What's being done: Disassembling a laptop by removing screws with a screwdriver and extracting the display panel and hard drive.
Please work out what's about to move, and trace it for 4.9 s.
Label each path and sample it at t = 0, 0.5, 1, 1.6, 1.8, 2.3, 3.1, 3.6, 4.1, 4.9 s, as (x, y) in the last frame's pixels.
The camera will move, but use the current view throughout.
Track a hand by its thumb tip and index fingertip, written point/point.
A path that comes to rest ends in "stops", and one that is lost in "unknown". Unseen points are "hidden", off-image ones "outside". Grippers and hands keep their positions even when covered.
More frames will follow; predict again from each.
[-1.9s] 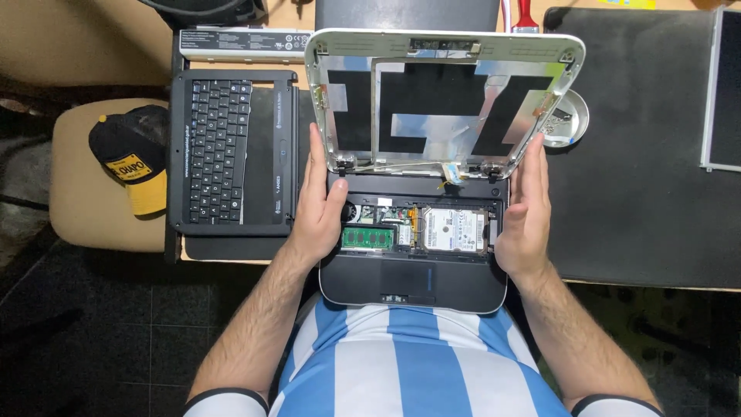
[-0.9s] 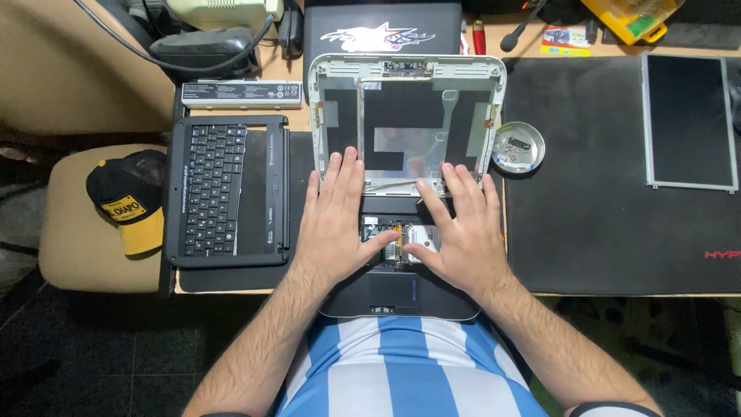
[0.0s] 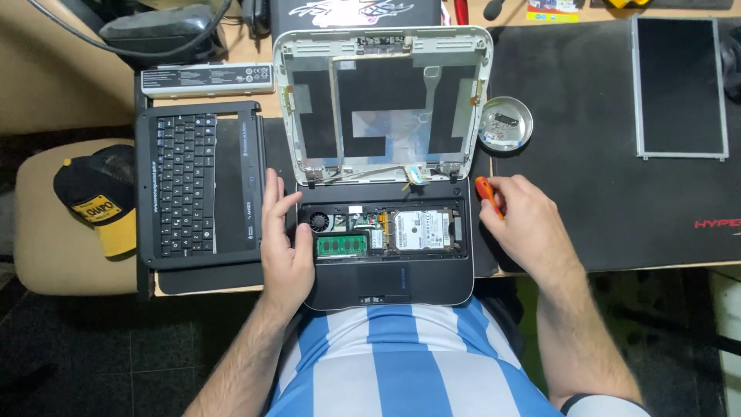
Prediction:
red-orange screwdriver: (489, 197) (519, 221) (497, 206) (493, 210) (492, 211) (493, 211) (478, 207) (485, 212) (492, 199) (489, 199)
left hand: (301, 227)/(302, 193) (300, 240)/(308, 204) stops
right hand: (485, 204)/(487, 187) (516, 209)/(497, 217) (481, 203)/(502, 184) (477, 204)/(497, 191) (474, 205)/(498, 194) (473, 203)/(501, 196) (473, 201)/(462, 186) (489, 205)/(488, 193) (494, 193)/(486, 179) (493, 199)/(479, 181)

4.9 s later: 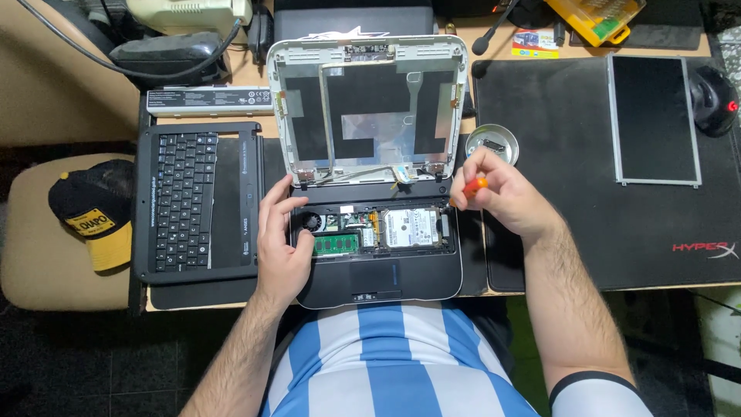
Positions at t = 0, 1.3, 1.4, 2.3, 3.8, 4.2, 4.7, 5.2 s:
red-orange screwdriver: (470, 190) (464, 186) (467, 178) (548, 126) (388, 194) (378, 200) (387, 202) (390, 203)
right hand: (474, 193)/(462, 181) (446, 198)/(446, 186) (452, 189)/(446, 182) (526, 126)/(527, 128) (379, 199)/(385, 176) (377, 204)/(364, 189) (387, 200)/(379, 183) (384, 207)/(383, 194)

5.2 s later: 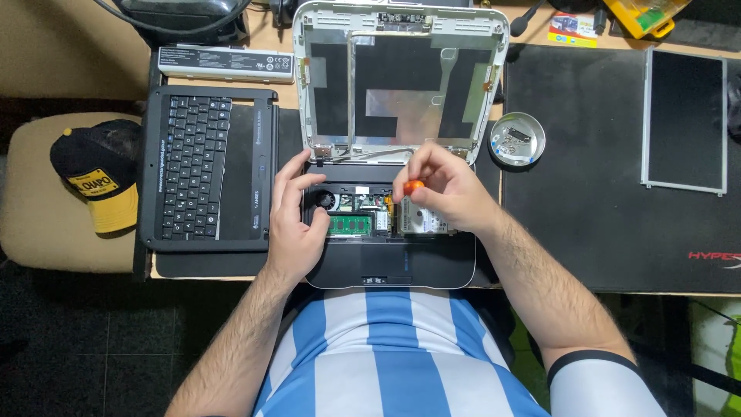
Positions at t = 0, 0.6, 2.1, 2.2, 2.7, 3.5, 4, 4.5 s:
red-orange screwdriver: (411, 188) (409, 179) (421, 203) (415, 214) (412, 221) (404, 223) (412, 230) (404, 226)
right hand: (405, 191)/(404, 177) (421, 168)/(388, 173) (411, 211)/(408, 193) (405, 220)/(403, 204) (402, 225)/(402, 210) (406, 228)/(390, 210) (401, 253)/(398, 217) (402, 227)/(391, 228)

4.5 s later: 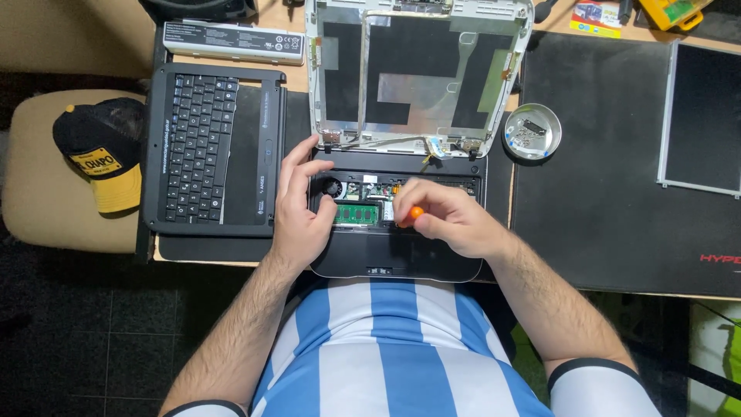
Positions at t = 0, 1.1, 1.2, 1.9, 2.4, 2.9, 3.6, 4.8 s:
red-orange screwdriver: (411, 215) (419, 217) (409, 215) (462, 188) (588, 116) (535, 183) (497, 210) (503, 218)
right hand: (410, 217)/(397, 217) (409, 231)/(407, 212) (413, 214)/(396, 216) (476, 190)/(456, 178) (552, 116)/(563, 115) (505, 188)/(506, 179) (469, 212)/(494, 186) (502, 224)/(509, 208)

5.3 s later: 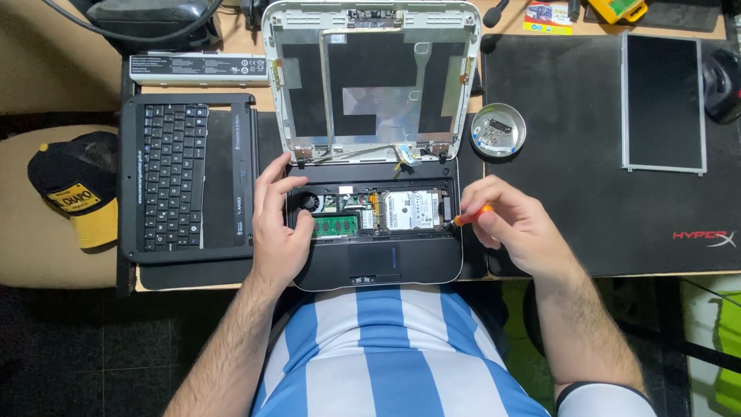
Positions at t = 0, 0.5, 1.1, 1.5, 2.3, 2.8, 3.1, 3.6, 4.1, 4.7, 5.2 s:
red-orange screwdriver: (471, 214) (469, 214) (473, 214) (468, 220) (555, 123) (566, 114) (477, 171) (410, 221) (401, 232) stops
left hand: (301, 213)/(306, 178) (301, 213)/(308, 180) (301, 212)/(308, 179) (301, 212)/(307, 179) (301, 212)/(308, 178) (301, 212)/(308, 183) (331, 220)/(338, 209) (357, 220)/(359, 204) stops
right hand: (479, 211)/(471, 214) (481, 210)/(462, 213) (486, 218)/(472, 194) (471, 226)/(464, 192) (514, 126)/(540, 115) (536, 114)/(546, 116) (437, 177)/(447, 169) (388, 219)/(395, 213) (385, 231)/(391, 226) stops

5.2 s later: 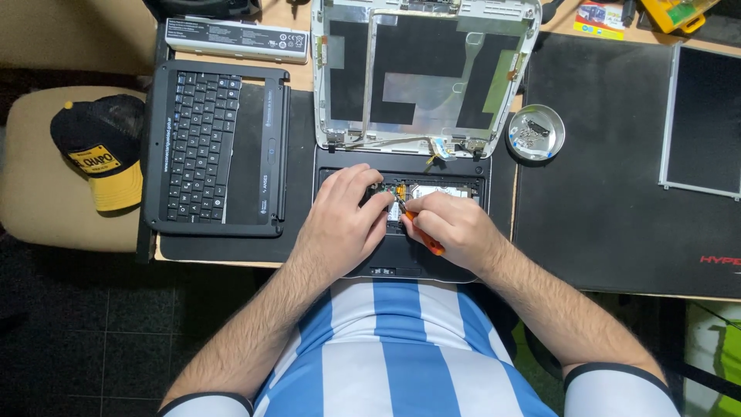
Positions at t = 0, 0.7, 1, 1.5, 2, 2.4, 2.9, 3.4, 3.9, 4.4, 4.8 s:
red-orange screwdriver: (421, 231) (444, 189) (451, 187) hidden hidden hidden hidden hidden hidden hidden (461, 158)
right hand: (405, 229)/(412, 224) (431, 194)/(435, 191) (439, 188)/(431, 176) (427, 189)/(419, 183) (425, 192)/(419, 185) (421, 190)/(416, 185) (421, 192)/(420, 187) (415, 203)/(415, 198) (416, 203)/(414, 197) (426, 189)/(419, 183) (418, 182)/(411, 180)

